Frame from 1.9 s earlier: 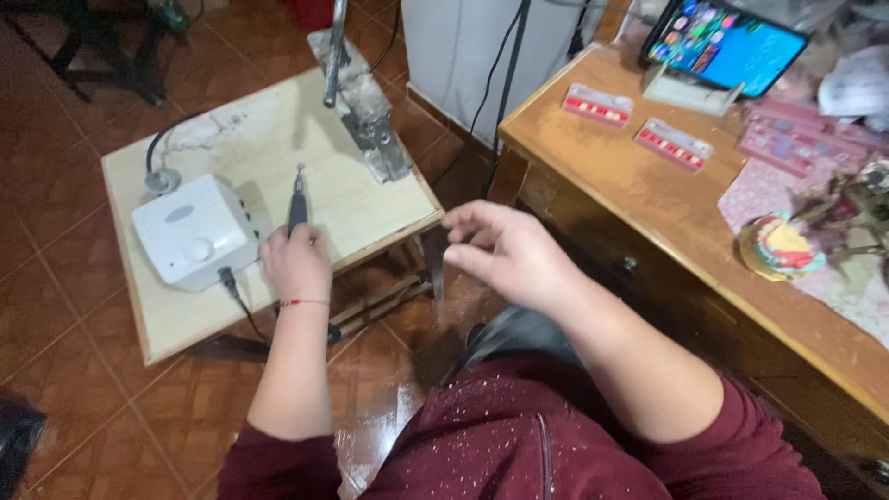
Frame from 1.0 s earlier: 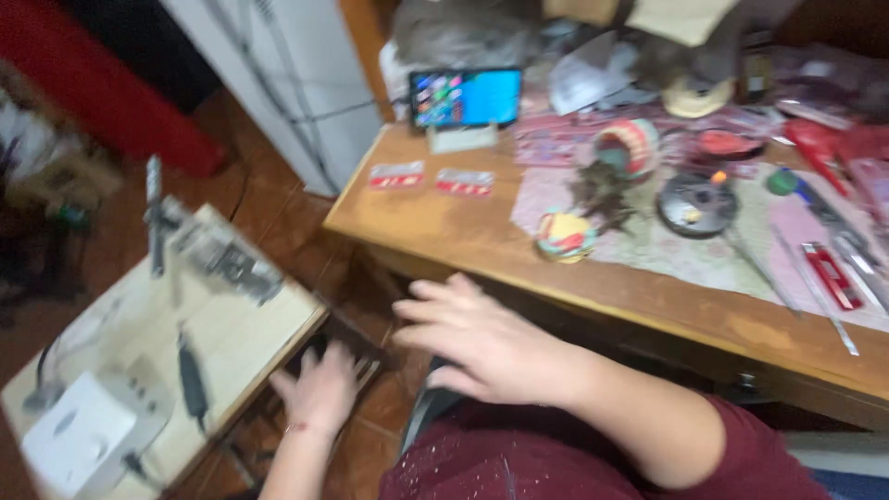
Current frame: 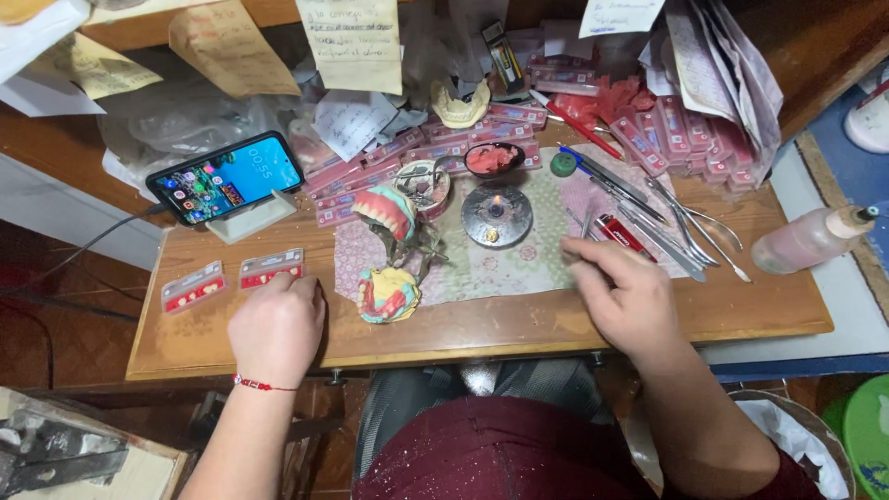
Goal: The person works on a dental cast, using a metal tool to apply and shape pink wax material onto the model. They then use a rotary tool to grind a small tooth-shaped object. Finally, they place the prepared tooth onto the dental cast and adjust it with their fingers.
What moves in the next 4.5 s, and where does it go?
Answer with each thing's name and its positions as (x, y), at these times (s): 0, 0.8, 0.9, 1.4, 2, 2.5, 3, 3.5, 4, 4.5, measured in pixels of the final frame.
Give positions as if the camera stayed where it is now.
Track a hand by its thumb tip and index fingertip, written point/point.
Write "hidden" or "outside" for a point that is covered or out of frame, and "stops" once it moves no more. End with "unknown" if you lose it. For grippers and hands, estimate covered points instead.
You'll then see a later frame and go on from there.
hinged articulator with upper and lower dental casts: (400, 253) (400, 253) (397, 241) (393, 244) (401, 241) stops
metal wax spatula: (589, 236) (545, 215) (544, 216) (523, 221) (534, 220) (528, 219) (526, 217) (524, 218) stops
left hand: (315, 289)/(309, 295) (389, 231)/(379, 154) (395, 227)/(396, 167) (395, 215)/(395, 178) (399, 206)/(397, 184) (395, 205)/(403, 190) (386, 194)/(402, 188) stops
right hand: (574, 267)/(567, 243) (575, 208)/(558, 208) (574, 208)/(557, 209) (564, 212)/(543, 213) (574, 212)/(550, 209) (569, 211)/(547, 209) (567, 210)/(545, 206) (567, 210)/(544, 206) (563, 211)/(543, 210) (565, 217)/(543, 212)

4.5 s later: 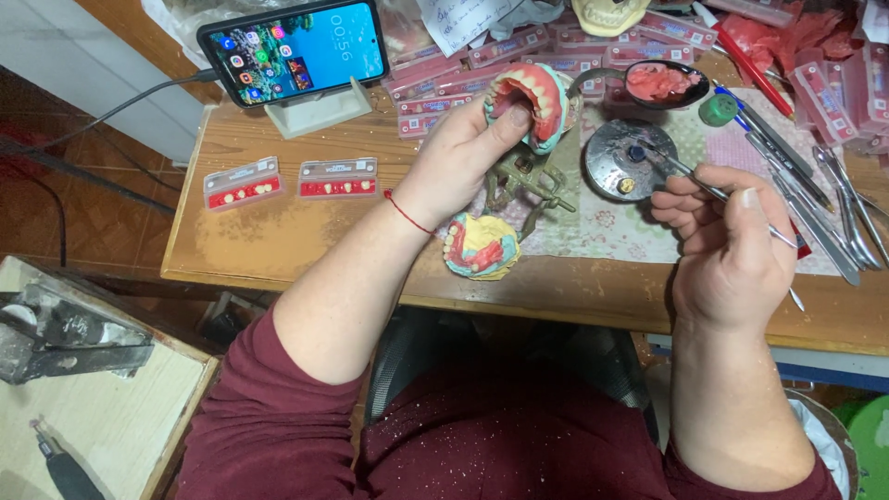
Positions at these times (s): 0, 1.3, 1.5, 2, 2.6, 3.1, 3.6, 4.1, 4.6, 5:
metal wax spatula: (720, 194) (502, 287) (502, 288) (506, 289) (503, 294) (501, 299) (509, 293) (746, 178) (770, 194) (711, 227)
left hand: (525, 115)/(544, 110) (519, 113)/(546, 108) (517, 112)/(544, 110) (516, 116)/(544, 113) (519, 115)/(544, 107) (521, 115)/(542, 106) (519, 118)/(539, 109) (538, 126)/(543, 139) (532, 128)/(537, 114) (520, 136)/(530, 107)
right hand: (747, 196)/(709, 183) (529, 333)/(510, 302) (527, 334)/(506, 303) (529, 330)/(507, 300) (527, 335)/(507, 302) (522, 342)/(502, 309) (535, 334)/(513, 304) (764, 181)/(746, 162) (772, 226)/(779, 165) (713, 231)/(715, 217)

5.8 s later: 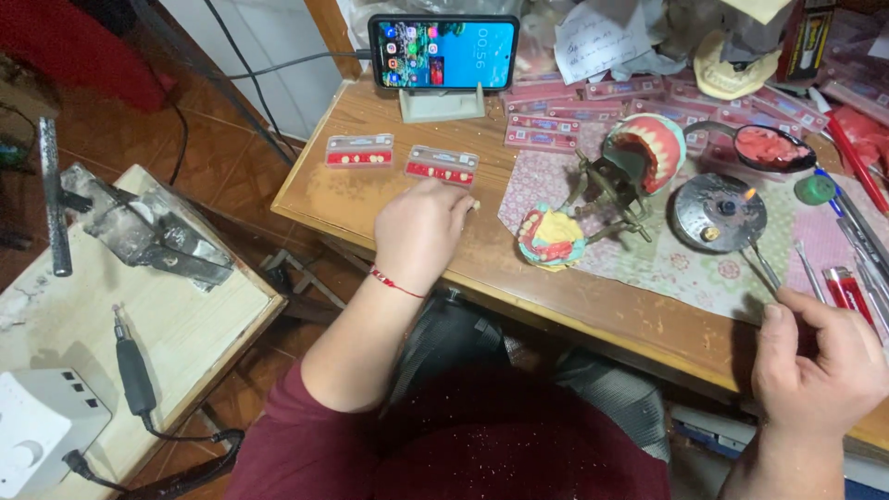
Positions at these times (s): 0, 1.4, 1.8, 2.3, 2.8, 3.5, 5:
small artificial tooth: (476, 204) hidden (565, 246) (544, 252) (543, 252) stops
left hand: (471, 201)/(465, 200) (554, 246)/(535, 226) (526, 224)/(513, 188) (538, 269)/(538, 163) (535, 268)/(531, 158) (536, 269)/(527, 156) (533, 256)/(529, 158)
right hand: (782, 328)/(786, 314) (563, 263)/(558, 245) (566, 256)/(568, 245) (546, 255)/(545, 240) stops

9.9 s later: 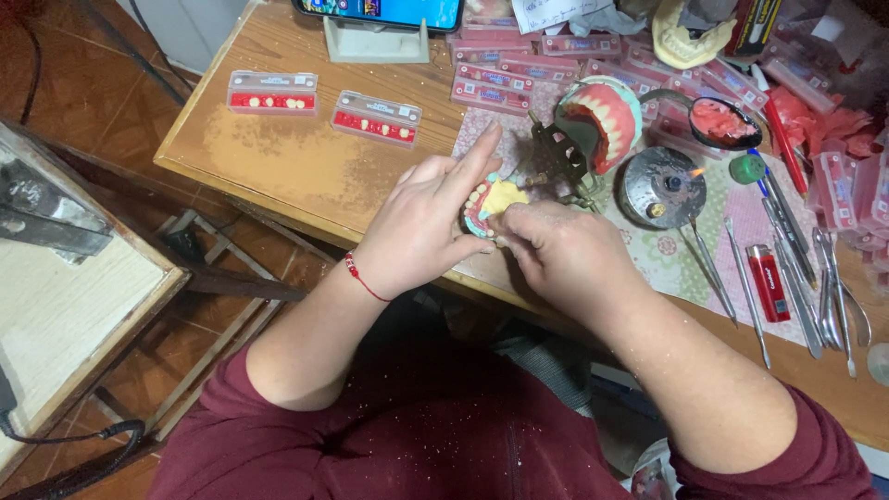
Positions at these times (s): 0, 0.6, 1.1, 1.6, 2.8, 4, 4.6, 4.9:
left hand: (490, 254)/(489, 122) (493, 256)/(488, 124) (485, 266)/(486, 225) (491, 216)/(496, 223) (503, 208)/(494, 201) (552, 215)/(554, 210) (596, 265)/(618, 242) (470, 213)/(482, 188)
right hand: (507, 241)/(503, 230) (503, 243)/(503, 226) (508, 251)/(521, 211) (541, 277)/(541, 266) (555, 276)/(555, 259) (760, 199)/(776, 190) (776, 215)/(776, 207) (792, 142)/(790, 128)

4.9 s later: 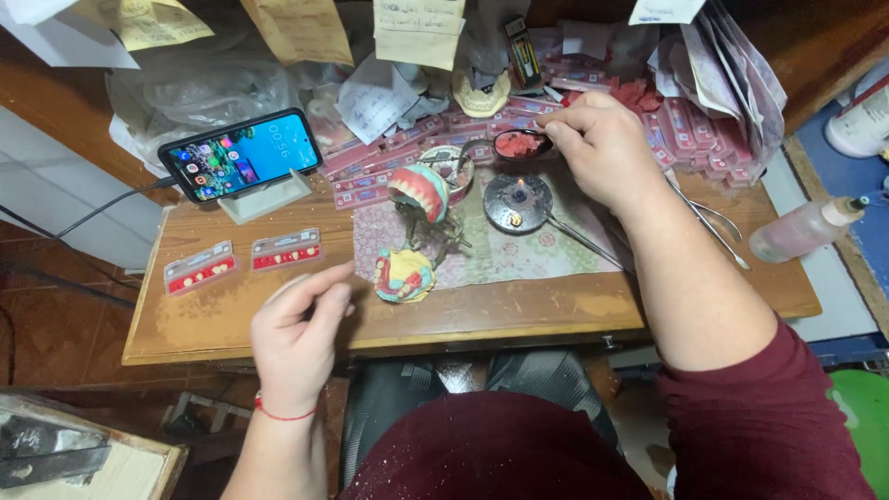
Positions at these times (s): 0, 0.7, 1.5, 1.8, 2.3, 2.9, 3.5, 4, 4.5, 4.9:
hinged articulator with upper and lower dental casts: (422, 233) (422, 233) (410, 242) (414, 250) (421, 286) (427, 297) (426, 298) (415, 293) stops
metal wax spatula: (586, 242) (585, 241) (581, 198) (581, 201) (579, 201) (583, 203) (585, 206) (545, 251) (540, 267) (544, 267)
left hand: (345, 290)/(346, 267) (354, 231)/(330, 185) (414, 201)/(412, 172) (414, 199)/(410, 181) (446, 221)/(457, 206) (453, 241)/(461, 218) (459, 244)/(465, 222) (454, 240)/(463, 226) stops
right hand: (550, 128)/(545, 120) (591, 269)/(604, 255) (586, 188)/(568, 185) (591, 185)/(570, 188) (586, 188)/(560, 186) (586, 188)/(558, 185) (590, 188)/(561, 186) (528, 235)/(532, 238) (505, 248)/(520, 253) (506, 251)/(522, 252)

